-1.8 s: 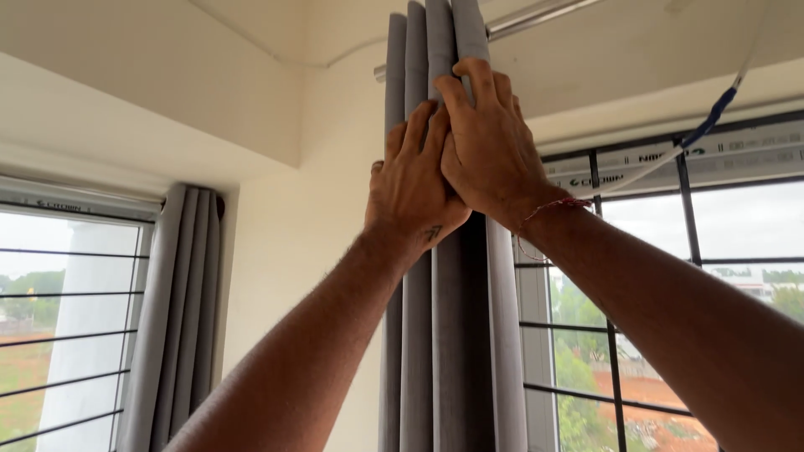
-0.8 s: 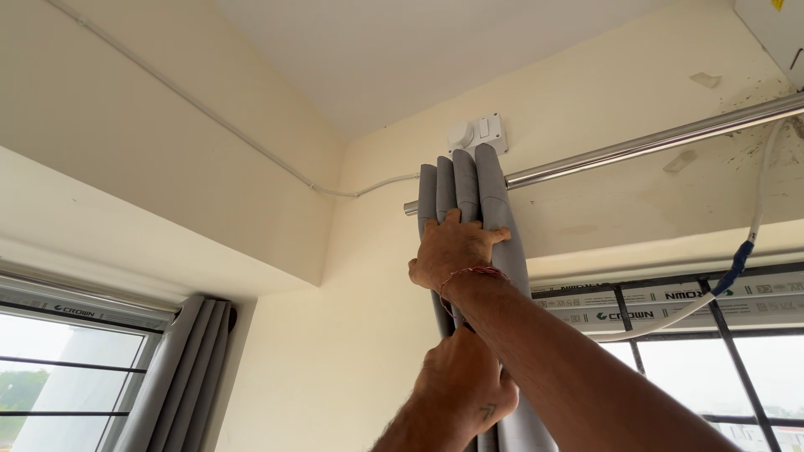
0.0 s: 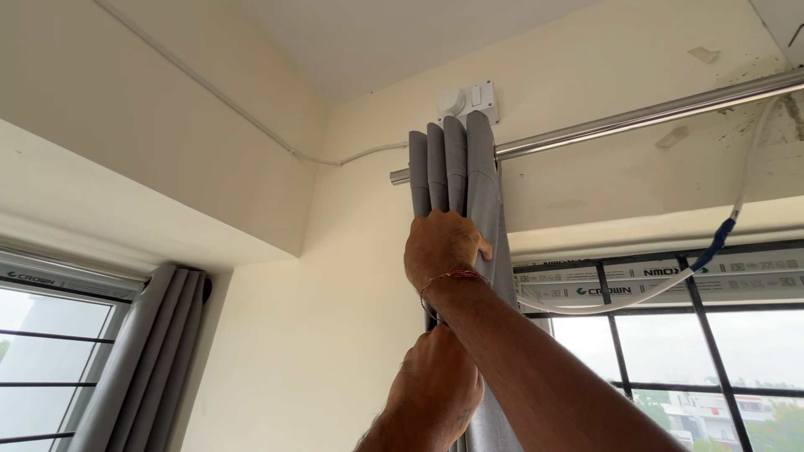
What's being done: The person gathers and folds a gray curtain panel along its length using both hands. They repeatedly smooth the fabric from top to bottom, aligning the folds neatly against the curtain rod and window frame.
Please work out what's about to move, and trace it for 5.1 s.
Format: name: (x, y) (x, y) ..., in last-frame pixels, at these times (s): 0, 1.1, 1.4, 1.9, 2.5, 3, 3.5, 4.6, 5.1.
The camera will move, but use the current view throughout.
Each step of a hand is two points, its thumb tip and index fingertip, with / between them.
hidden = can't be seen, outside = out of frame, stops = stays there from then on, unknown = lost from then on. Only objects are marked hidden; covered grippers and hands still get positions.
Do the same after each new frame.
gray curtain panel: (484, 264) (469, 237) (477, 386) outside (500, 379) (502, 420) outside outside outside
left hand: (468, 362)/(461, 363) (457, 367)/(451, 371) (453, 372)/(443, 378) (453, 400)/(447, 399) outside outside outside outside outside
right hand: (430, 264)/(436, 240) (417, 261)/(428, 254) (418, 294)/(432, 291) (423, 325)/(437, 325) (422, 380)/(435, 381) (418, 426)/(438, 436) outside outside outside

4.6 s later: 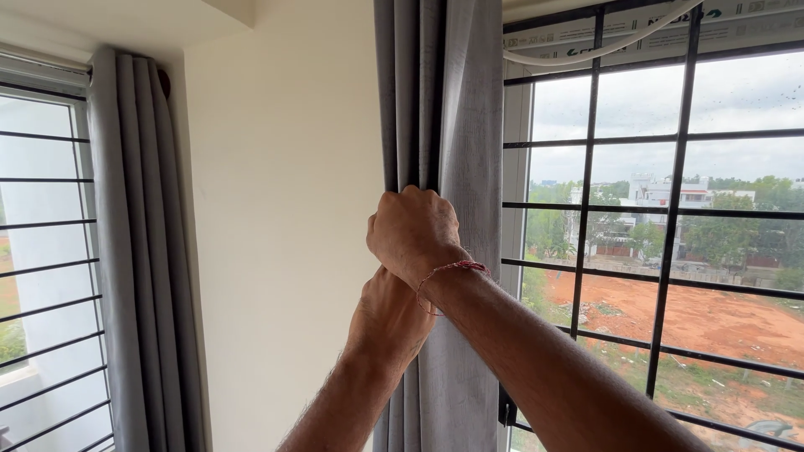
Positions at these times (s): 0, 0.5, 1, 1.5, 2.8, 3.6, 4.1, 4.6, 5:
gray curtain panel: (462, 226) (463, 236) (464, 258) (466, 280) (449, 300) (450, 327) (451, 345) (450, 362) (447, 373)
left hand: (417, 296)/(415, 289) (419, 312)/(421, 317) (434, 332)/(426, 335) (430, 360)/(429, 369) (444, 413)/(442, 400) (445, 446)/(444, 426) outside outside outside
right hand: (382, 218)/(402, 240) (396, 254)/(407, 253) (402, 256)/(412, 264) (409, 288)/(414, 293) (401, 336)/(421, 370) (395, 373)/(417, 406) (398, 388)/(418, 423) (396, 407)/(415, 437) (399, 420)/outside

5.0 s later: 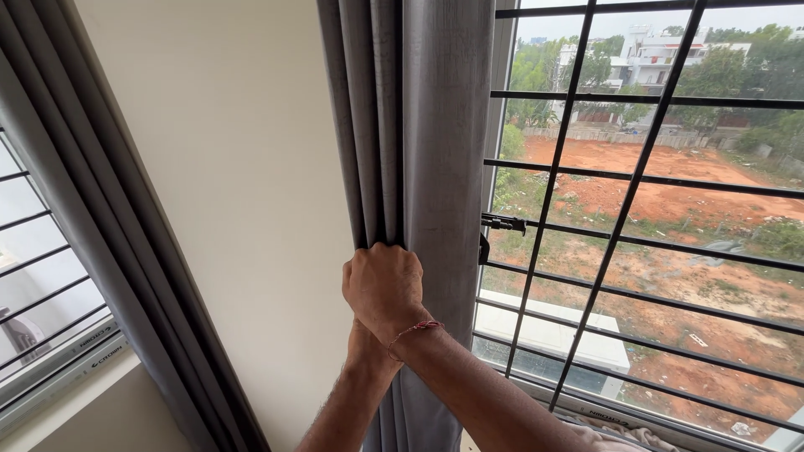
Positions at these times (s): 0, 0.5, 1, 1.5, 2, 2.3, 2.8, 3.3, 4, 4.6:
gray curtain panel: (408, 220) (405, 231) (407, 249) (406, 276) (408, 291) (408, 297) (407, 309) (415, 323) (413, 322) (412, 332)
left hand: (399, 333)/(405, 316) (422, 339)/(420, 320) (375, 387)/(374, 367) outside/(346, 440) outside outside (398, 443)/(393, 425) (412, 427)/(406, 413) (414, 444)/(406, 431) outside
right hand: (355, 262)/(375, 290) (363, 297)/(377, 310) (363, 305)/(379, 321) (363, 326)/(379, 344) (363, 341)/(380, 366) (363, 354)/(379, 377) (363, 372)/(378, 394) (368, 384)/(382, 406) (366, 392)/(382, 419) (370, 409)/(384, 430)

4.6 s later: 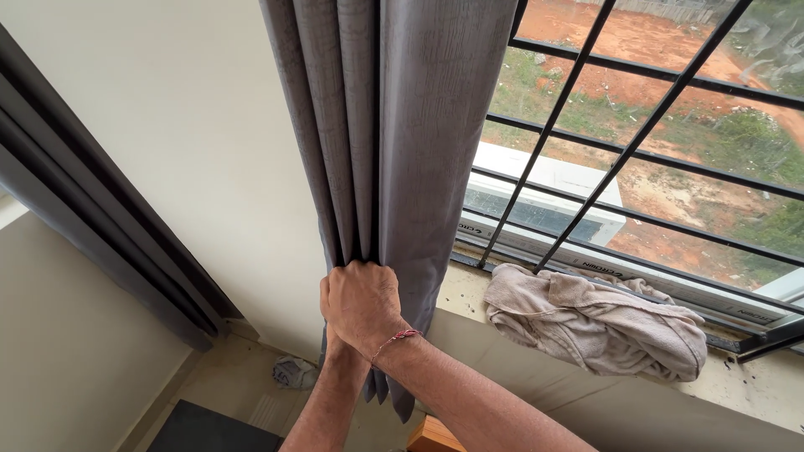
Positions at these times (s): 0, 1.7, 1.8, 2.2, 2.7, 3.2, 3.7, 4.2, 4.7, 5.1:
gray curtain panel: (383, 195) (376, 170) (370, 101) hidden hidden hidden hidden hidden hidden hidden
right hand: (331, 282)/(349, 305) (276, 447)/(320, 437) outside/(283, 429) unknown

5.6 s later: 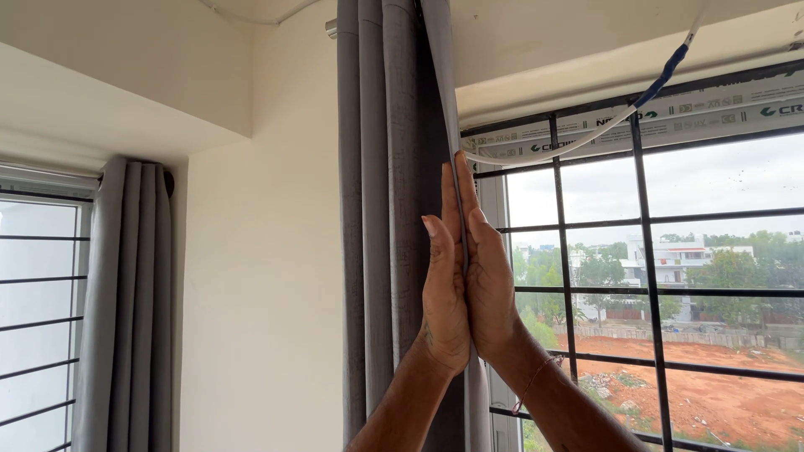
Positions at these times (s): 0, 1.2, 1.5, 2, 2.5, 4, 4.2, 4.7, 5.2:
gray curtain panel: (408, 226) (419, 328) (421, 368) (434, 418) (435, 448) outside outside outside outside
left hand: (424, 227)/(456, 190) (433, 353)/(464, 277) (434, 395)/(473, 302) outside/(484, 345) outside/(487, 413) outside outside outside outside
right hand: (482, 215)/(464, 167) (510, 332)/(486, 268) (519, 371)/(494, 298) (534, 422)/(510, 339) outside/(514, 397) outside outside outside outside

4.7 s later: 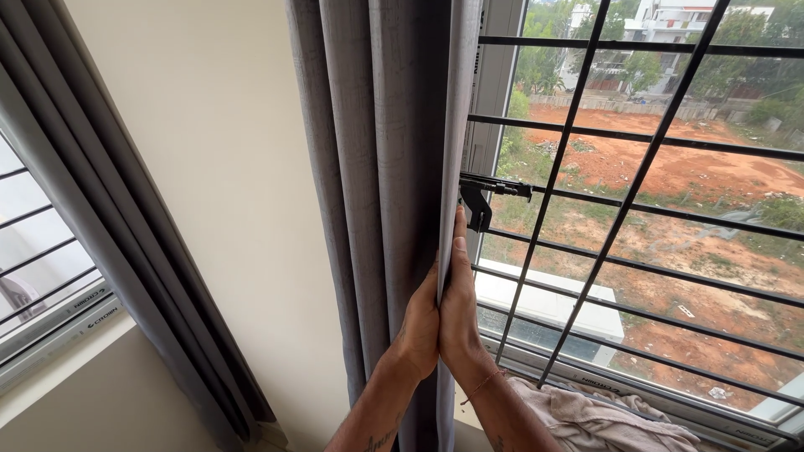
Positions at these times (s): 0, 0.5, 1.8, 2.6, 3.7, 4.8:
gray curtain panel: (389, 220) (394, 242) (398, 270) (405, 275) (403, 236) hidden
left hand: (432, 261)/(454, 256) (438, 280)/(460, 273) (447, 342)/(461, 333) (453, 353)/(462, 343) (446, 323)/(441, 285) unknown
right hand: (463, 246)/(464, 214) (465, 269)/(464, 238) (473, 325)/(469, 296) (479, 329)/(475, 301) (545, 293)/(533, 246) unknown

